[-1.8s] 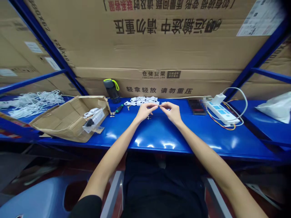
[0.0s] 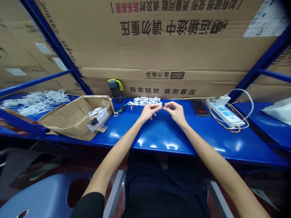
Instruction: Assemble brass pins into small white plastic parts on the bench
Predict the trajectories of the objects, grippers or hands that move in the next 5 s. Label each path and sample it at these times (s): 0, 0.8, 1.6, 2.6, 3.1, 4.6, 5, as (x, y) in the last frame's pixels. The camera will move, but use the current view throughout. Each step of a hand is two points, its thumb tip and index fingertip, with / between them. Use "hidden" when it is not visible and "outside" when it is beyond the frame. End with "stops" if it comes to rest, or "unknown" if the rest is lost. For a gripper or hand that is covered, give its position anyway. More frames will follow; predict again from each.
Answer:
small brass pin: (162, 107) (162, 107) (161, 106) (161, 106) (161, 107) (153, 115) (152, 115)
small white plastic part: (163, 108) (163, 107) (162, 106) (163, 106) (162, 107) (152, 115) (151, 115)
left hand: (162, 107)/(162, 107) (162, 107)/(162, 106) (161, 105)/(161, 104) (162, 106)/(162, 106) (161, 108)/(163, 108) (152, 103)/(153, 104) (152, 102)/(153, 104)
right hand: (163, 108)/(165, 107) (163, 107)/(165, 107) (163, 107)/(164, 105) (163, 107)/(163, 106) (162, 108)/(162, 109) (155, 114)/(154, 115) (154, 115)/(153, 115)

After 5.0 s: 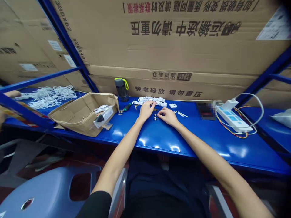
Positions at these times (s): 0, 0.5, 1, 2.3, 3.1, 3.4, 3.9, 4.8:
small brass pin: hidden hidden hidden (152, 109) (162, 111) stops
small white plastic part: hidden hidden hidden (174, 111) (164, 111) stops
left hand: (157, 103)/(157, 104) (153, 105)/(153, 106) (148, 108)/(148, 108) (152, 109)/(151, 110) (161, 111)/(161, 112) stops
right hand: (158, 115)/(157, 115) (165, 113)/(163, 114) (175, 113)/(173, 112) (176, 111)/(175, 111) (163, 110)/(164, 111) (163, 110)/(164, 111) (163, 110)/(165, 111) (165, 109)/(166, 109)

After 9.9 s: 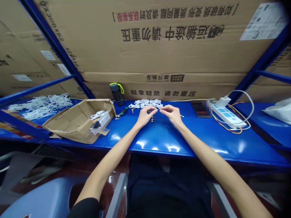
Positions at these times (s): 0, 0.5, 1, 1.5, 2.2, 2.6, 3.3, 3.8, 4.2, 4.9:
small brass pin: (158, 110) (158, 110) (158, 110) (158, 111) (158, 112) (158, 112) (157, 113) (154, 114) stops
small white plastic part: (160, 110) (159, 110) (159, 110) (159, 111) (159, 112) (159, 112) (158, 113) (153, 114) stops
left hand: (158, 110)/(157, 111) (158, 111)/(157, 111) (158, 111)/(157, 111) (158, 111)/(157, 111) (159, 112)/(159, 112) (158, 113)/(159, 113) (155, 113)/(156, 113) (153, 114)/(153, 114) (152, 115)/(152, 115) (148, 111)/(149, 111)
right hand: (160, 111)/(160, 110) (159, 111)/(159, 109) (159, 112)/(159, 111) (158, 112)/(159, 111) (159, 112)/(159, 113) (158, 112)/(158, 114) (159, 113)/(158, 114) (157, 114)/(156, 115) (156, 114)/(155, 115) (165, 112)/(162, 112)

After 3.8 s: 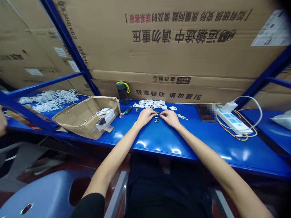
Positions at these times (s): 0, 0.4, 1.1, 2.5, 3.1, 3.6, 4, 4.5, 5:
right hand: (161, 115)/(160, 116) (160, 115)/(159, 116) (169, 113)/(166, 113) (176, 114)/(175, 114) (161, 116)/(160, 115) (160, 116)/(159, 116) stops

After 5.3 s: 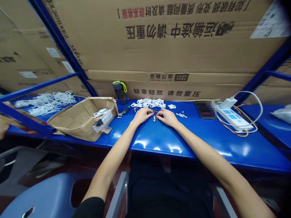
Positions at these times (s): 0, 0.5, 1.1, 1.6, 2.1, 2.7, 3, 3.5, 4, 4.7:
small brass pin: hidden hidden hidden hidden (152, 111) (152, 109) (159, 110) stops
small white plastic part: hidden hidden hidden hidden (173, 112) (172, 110) (164, 111) stops
left hand: (153, 114)/(154, 114) (153, 113)/(153, 114) (150, 111)/(150, 111) (152, 111)/(153, 111) (151, 111)/(151, 112) (152, 108)/(152, 110) (157, 111)/(157, 111) (158, 111)/(158, 112) stops
right hand: (157, 116)/(157, 116) (158, 116)/(157, 116) (174, 110)/(171, 109) (174, 113)/(173, 112) (174, 113)/(173, 112) (173, 110)/(171, 108) (165, 111)/(163, 109) (164, 112)/(162, 112) stops

